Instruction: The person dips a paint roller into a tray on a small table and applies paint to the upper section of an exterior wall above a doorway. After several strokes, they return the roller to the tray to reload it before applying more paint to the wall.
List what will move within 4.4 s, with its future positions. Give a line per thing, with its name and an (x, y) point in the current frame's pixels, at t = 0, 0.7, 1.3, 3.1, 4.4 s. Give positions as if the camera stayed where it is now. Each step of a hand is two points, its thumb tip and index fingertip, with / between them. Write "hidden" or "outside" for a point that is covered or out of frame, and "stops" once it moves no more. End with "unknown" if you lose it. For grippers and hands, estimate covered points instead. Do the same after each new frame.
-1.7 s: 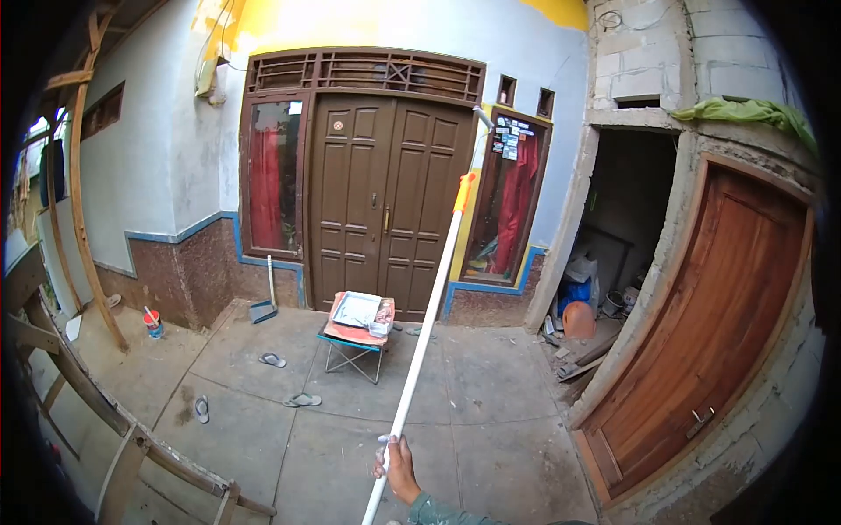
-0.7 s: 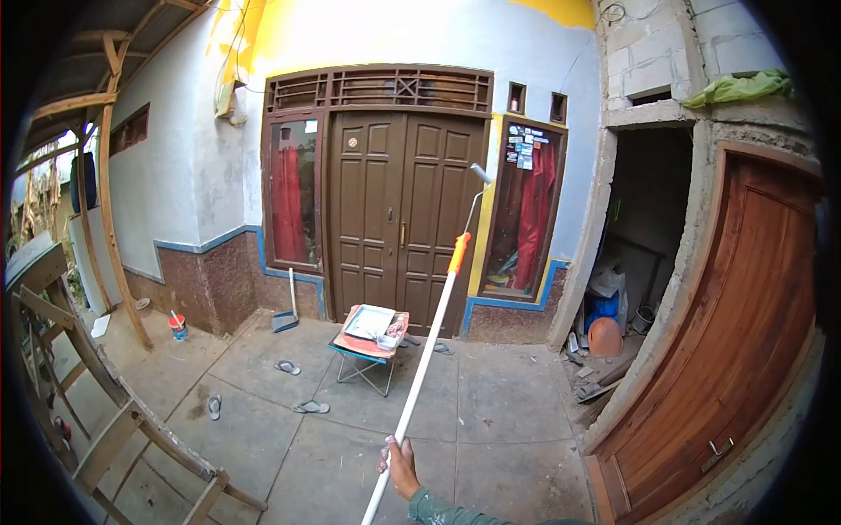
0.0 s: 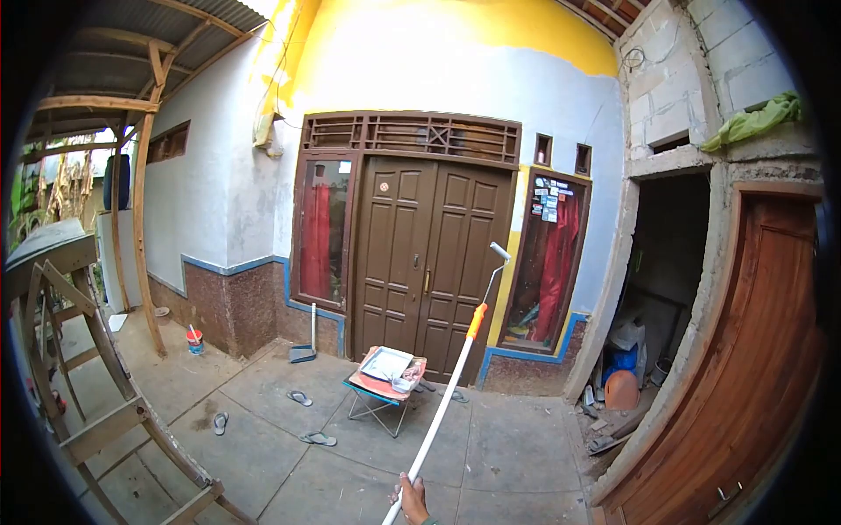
paint roller on long white extension pole: (451, 386) (426, 393) (423, 409) (375, 457) (328, 395)
left hand: (361, 518)/(358, 514) (349, 507)/(347, 502) (353, 516)/(352, 511) outside (285, 454)/(284, 434)
right hand: (408, 473)/(403, 482) (394, 479)/(390, 484) (384, 487)/(388, 492) (366, 472)/(360, 476) (344, 387)/(338, 389)

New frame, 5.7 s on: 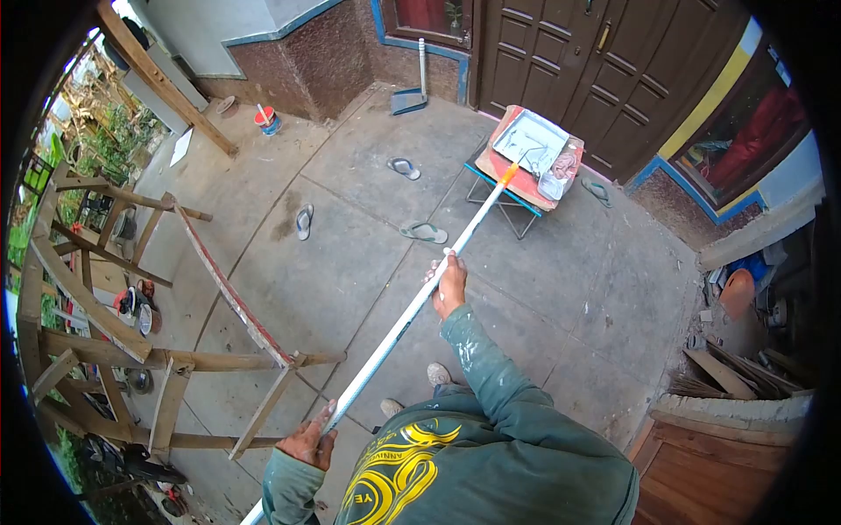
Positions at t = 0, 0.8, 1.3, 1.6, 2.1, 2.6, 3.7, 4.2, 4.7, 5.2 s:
paint roller on long white extension pole: (415, 304) (408, 308) (387, 312) (374, 318) (381, 306) (389, 300) (406, 297) (388, 325) (394, 321) (404, 300)
left hand: (332, 438)/(328, 406) (322, 443)/(317, 409) (295, 440)/(283, 415) (271, 461)/(255, 434) (283, 439)/(272, 414) (293, 436)/(282, 410) (309, 433)/(302, 411) (281, 469)/(268, 453) (291, 463)/(279, 443) (311, 432)/(303, 410)
right hand: (452, 252)/(443, 251) (451, 241)/(444, 245) (447, 236)/(435, 240) (424, 253)/(415, 259) (438, 237)/(429, 242) (441, 230)/(432, 238) (454, 228)/(444, 235) (430, 264)/(421, 273) (436, 260)/(426, 269) (457, 226)/(445, 234)

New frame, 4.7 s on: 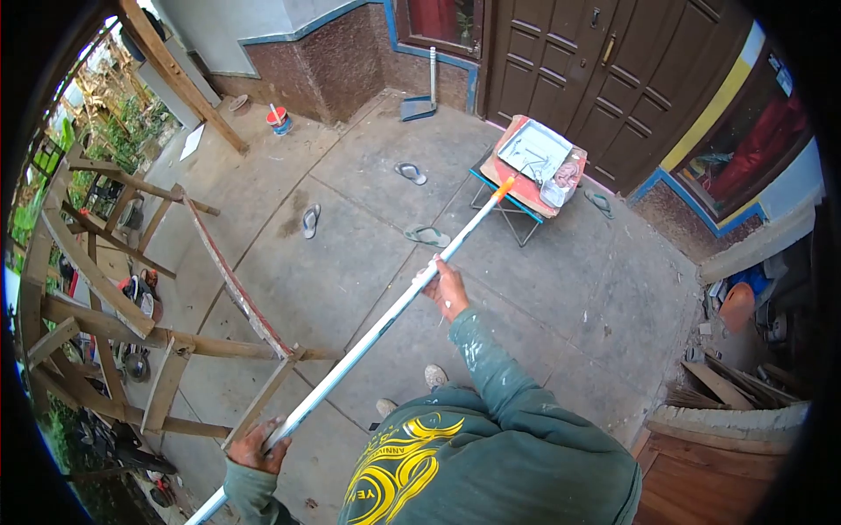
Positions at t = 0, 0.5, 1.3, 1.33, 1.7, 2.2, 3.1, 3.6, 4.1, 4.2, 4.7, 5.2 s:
paint roller on long white extension pole: (397, 308) (408, 289) (402, 298) (400, 299) (395, 305) (388, 305) (382, 297) (380, 306) (376, 313) (386, 305) (383, 308) (379, 323)
left hand: (286, 443)/(276, 422) (309, 411)/(303, 387) (292, 424)/(287, 401) (289, 428)/(283, 405) (286, 436)/(279, 412) (276, 437)/(267, 416) (269, 431)/(261, 406) (276, 433)/(264, 410) (267, 435)/(257, 414) (284, 427)/(275, 404) (280, 430)/(270, 408) (282, 445)/(273, 426)
right hand: (440, 255)/(430, 264) (461, 224)/(450, 232) (452, 238)/(441, 245) (450, 240)/(439, 247) (449, 241)/(439, 250) (440, 242)/(432, 250) (439, 234)/(429, 242) (439, 240)/(429, 248) (431, 248)/(422, 257) (442, 238)/(431, 247) (440, 242)/(432, 252) (432, 258)/(424, 266)

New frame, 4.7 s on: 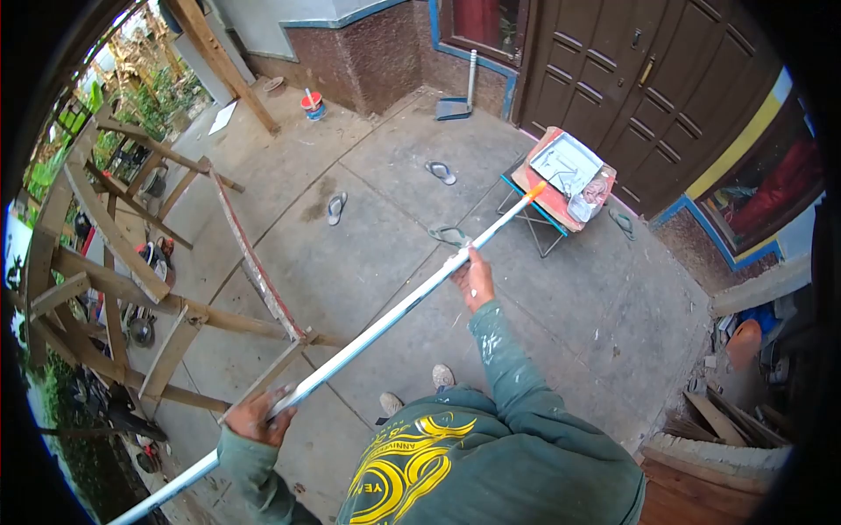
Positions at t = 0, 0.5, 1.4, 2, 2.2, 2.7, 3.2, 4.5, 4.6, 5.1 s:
paint roller on long white extension pole: (411, 299) (404, 314) (400, 316) (397, 321) (405, 312) (432, 291) (425, 299) (364, 359) (369, 357) (377, 129)
left hand: (292, 410)/(285, 386) (290, 426)/(283, 405) (286, 427)/(279, 407) (288, 427)/(280, 409) (305, 415)/(297, 397) (305, 396)/(304, 377) (315, 365)/(311, 344) (276, 459)/(270, 448) (285, 458)/(281, 447) (331, 402)/(337, 396)
right hand: (471, 242)/(461, 250) (461, 256)/(452, 263) (456, 261)/(447, 269) (456, 264)/(447, 273) (471, 282)/(462, 288) (470, 353)/(475, 350) (455, 323)/(438, 330) (415, 309)/(404, 309) (411, 311)/(401, 309) (372, 84)/(371, 72)

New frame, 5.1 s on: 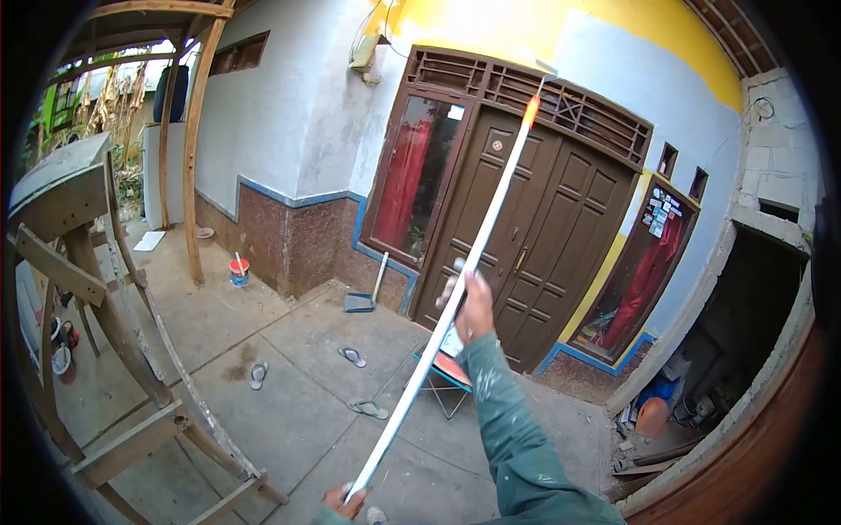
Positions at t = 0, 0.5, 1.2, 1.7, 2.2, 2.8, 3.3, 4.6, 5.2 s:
paint roller on long white extension pole: (460, 289) (478, 191) (498, 178) (492, 166) (498, 164) (496, 172) (502, 162) (494, 154) (495, 156)
left hand: (365, 490)/(365, 487) (460, 258)/(454, 268) (505, 174)/(504, 181) (500, 162)/(498, 167) (502, 163)/(503, 167) (499, 171)/(503, 175) (506, 163)/(508, 167) (498, 164)/(502, 167) (499, 166)/(502, 168)
right hand: (469, 272)/(457, 267) (414, 381)/(407, 376) (436, 326)/(449, 318) (421, 310)/(436, 307) (425, 316)/(435, 313) (434, 291)/(451, 286) (437, 294)/(449, 290) (443, 262)/(458, 255) (446, 257)/(463, 250)

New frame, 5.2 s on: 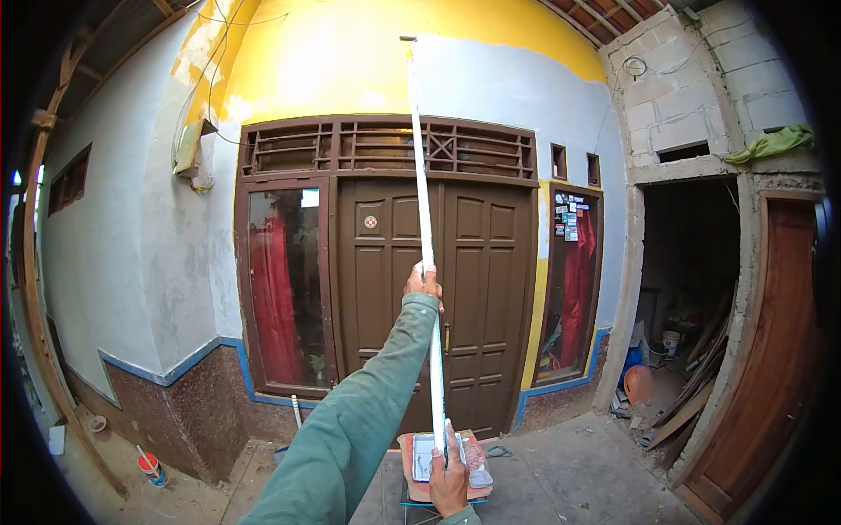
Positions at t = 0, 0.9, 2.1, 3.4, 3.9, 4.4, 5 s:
paint roller on long white extension pole: (427, 252) (423, 247) (420, 272) (428, 327) (426, 284) (420, 244) (420, 258)
left hand: (431, 264)/(431, 263) (431, 324)/(429, 316) (434, 401)/(418, 375) (444, 494)/(427, 471) (437, 425)/(420, 397) (433, 356)/(417, 328) (435, 382)/(418, 355)
right hand: (436, 452)/(452, 426) (434, 431)/(448, 405) (436, 481)/(448, 461) outside (440, 506)/(452, 488) (435, 446)/(446, 425) (436, 465)/(447, 445)

